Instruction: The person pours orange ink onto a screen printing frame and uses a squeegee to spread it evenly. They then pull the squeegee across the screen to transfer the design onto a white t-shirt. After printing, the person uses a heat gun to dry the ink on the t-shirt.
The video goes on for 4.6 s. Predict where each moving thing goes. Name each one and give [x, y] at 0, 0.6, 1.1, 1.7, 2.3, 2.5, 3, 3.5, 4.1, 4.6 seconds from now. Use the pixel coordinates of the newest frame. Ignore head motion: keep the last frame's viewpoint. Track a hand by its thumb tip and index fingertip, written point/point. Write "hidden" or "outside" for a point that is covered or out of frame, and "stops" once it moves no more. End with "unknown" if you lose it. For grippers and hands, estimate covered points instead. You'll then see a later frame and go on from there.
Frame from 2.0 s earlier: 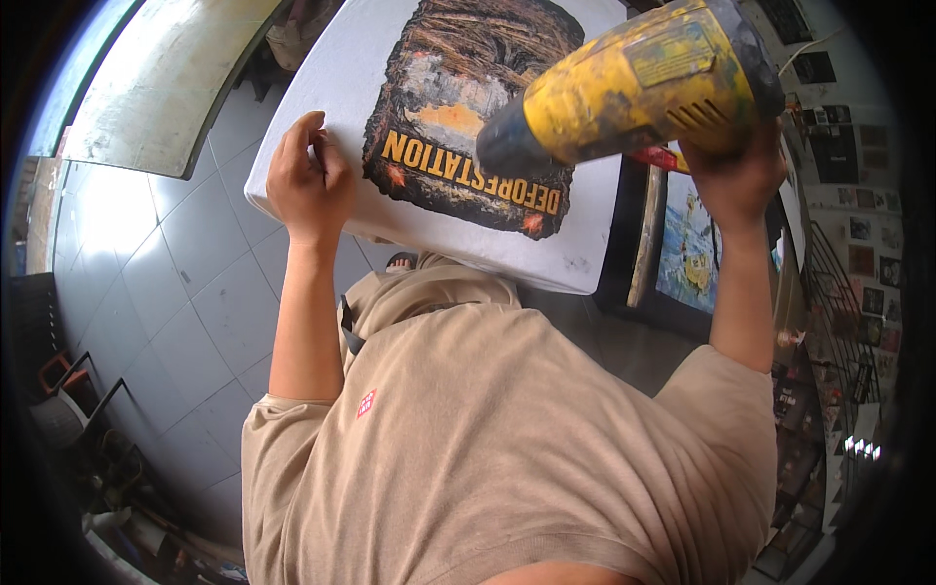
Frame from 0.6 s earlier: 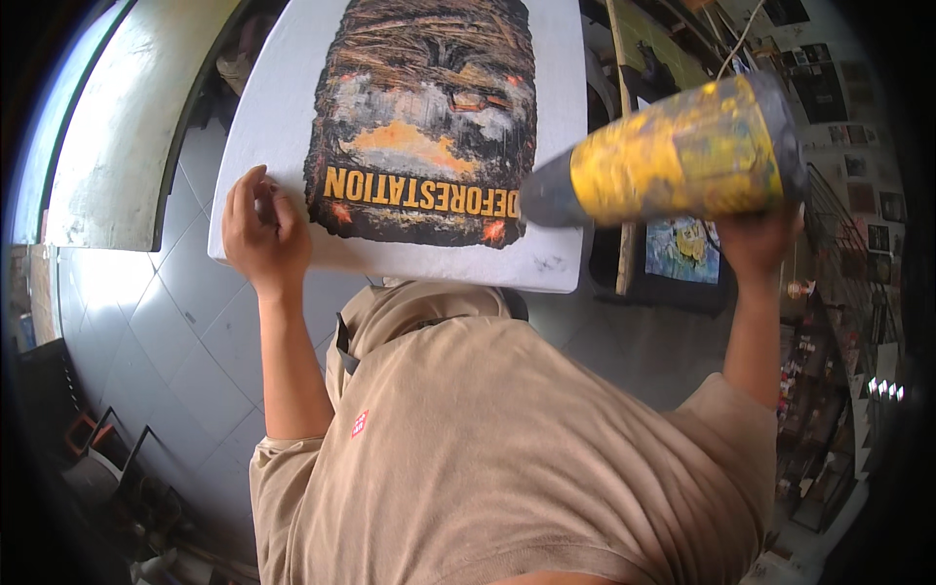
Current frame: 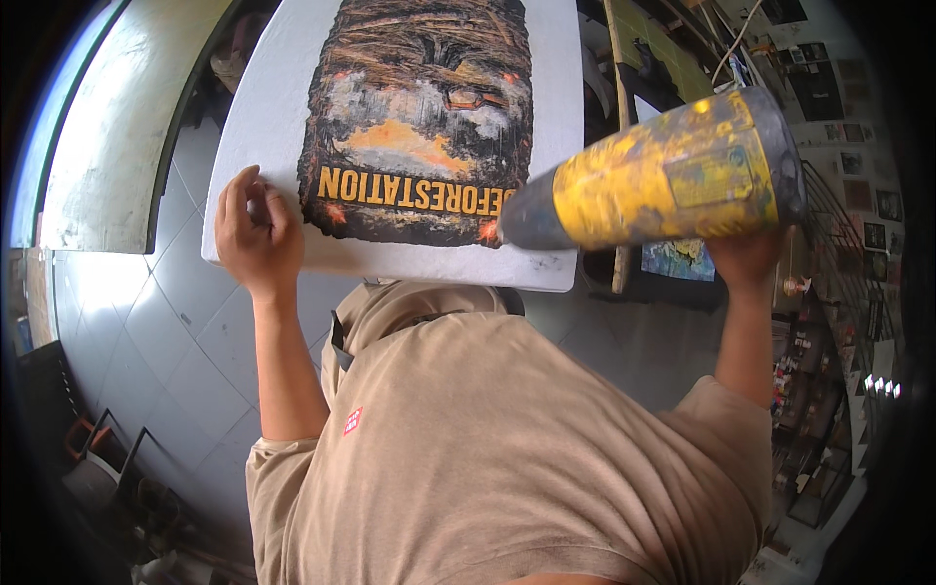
yellow heat gun: [661, 175] [561, 132] [551, 61] [622, 78] [656, 115] [668, 106] [681, 149] [627, 101] [560, 43] [509, 20]
right hand: [698, 195]/[746, 158] [613, 156]/[659, 95] [611, 83]/[675, 19] [669, 98]/[717, 54] [699, 135]/[748, 101] [703, 137]/[750, 102] [713, 180]/[763, 143] [669, 121]/[721, 62] [615, 62]/outside [560, 42]/outside

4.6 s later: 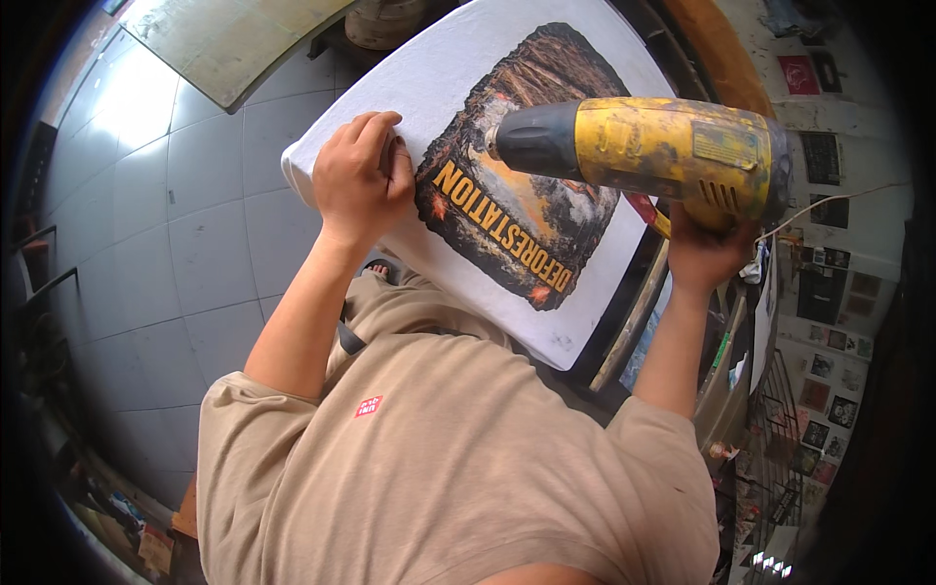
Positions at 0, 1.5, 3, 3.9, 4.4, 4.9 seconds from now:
yellow heat gun: [654, 151] [727, 192] [710, 253] [735, 196] [716, 206] [707, 159]
left hand: [392, 143]/[395, 120] [677, 207]/[694, 136] [443, 113]/[411, 84] [433, 101]/[395, 80] [424, 102]/[389, 80] [437, 108]/[400, 85]
right hand: [675, 188]/[734, 177] [740, 315]/[775, 267] [719, 379]/[747, 331] [754, 306]/[765, 268] [750, 317]/[763, 269] [741, 278]/[756, 233]

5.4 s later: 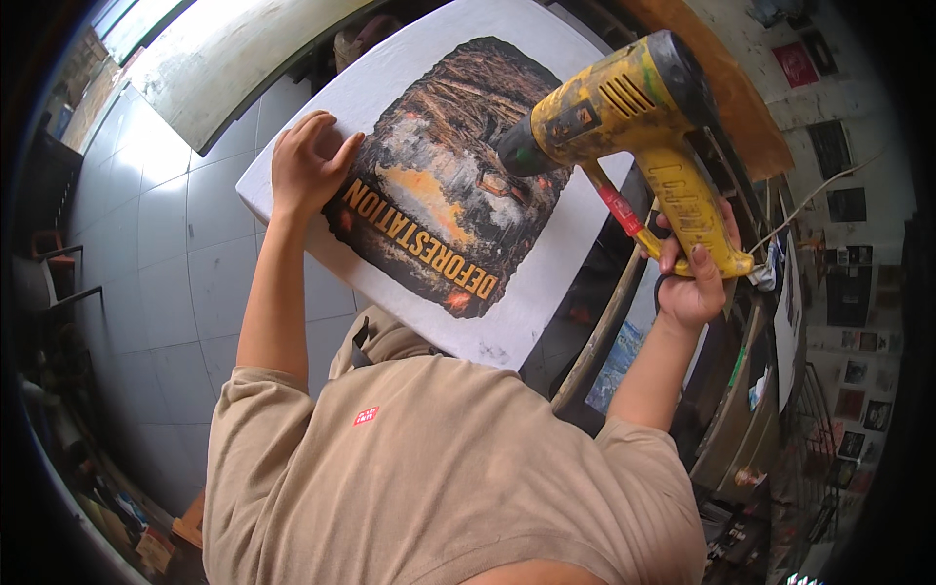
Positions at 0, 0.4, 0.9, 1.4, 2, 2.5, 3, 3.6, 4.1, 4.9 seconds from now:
yellow heat gun: [626, 114] [611, 107] [588, 105] [542, 71] [516, 69] [534, 48] [544, 65] [544, 65] [574, 67] [542, 42]
left hand: [357, 136]/[330, 118] [359, 136]/[331, 121] [363, 136]/[336, 122] [342, 125]/[336, 119] [335, 134]/[333, 124] [333, 137]/[334, 129] [338, 141]/[337, 131] [341, 141]/[339, 132] [336, 140]/[333, 137] [331, 142]/[328, 130]
right hand: [702, 253]/[711, 194] [694, 250]/[706, 186] [686, 243]/[692, 175] [657, 208]/[664, 142] [640, 200]/[646, 133] [612, 165]/[632, 116] [637, 172]/[647, 130] [646, 190]/[659, 137] [669, 187]/[675, 145] [661, 151]/[657, 108]

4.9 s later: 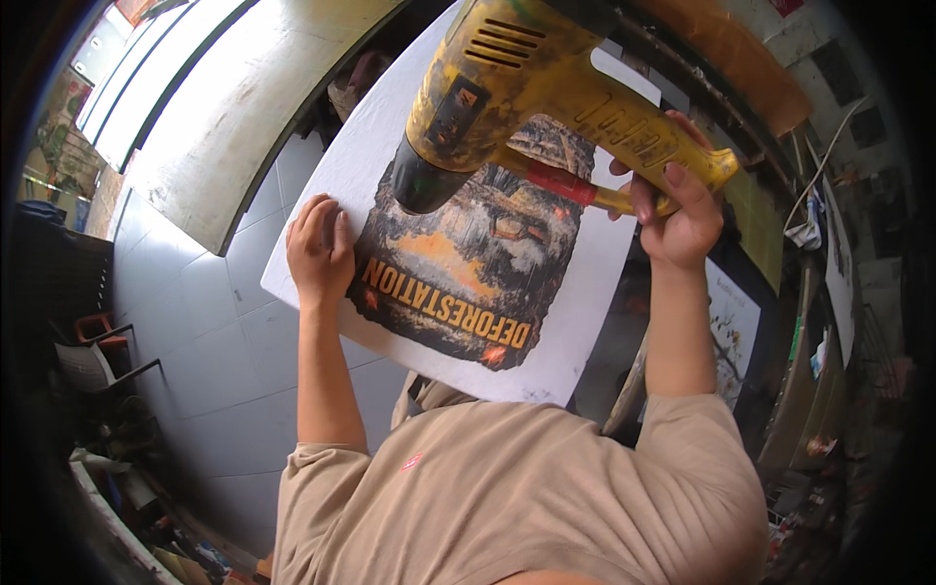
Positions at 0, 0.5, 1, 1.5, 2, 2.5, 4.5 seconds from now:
yellow heat gun: [512, 73] [532, 37] [530, 53] [583, 76] [632, 73] [671, 149] [563, 31]
left hand: [340, 218]/[334, 206] [343, 217]/[333, 205] [330, 211]/[320, 196] [127, 133]/[134, 123] [155, 138]/[157, 136] [277, 144]/[285, 107] [365, 189]/[356, 160]
right hand: [671, 170]/[658, 113] [637, 145]/[650, 99] [660, 162]/[671, 116] [709, 182]/[721, 144] [729, 207]/[749, 152] [764, 267]/[777, 209] [654, 114]/[662, 87]

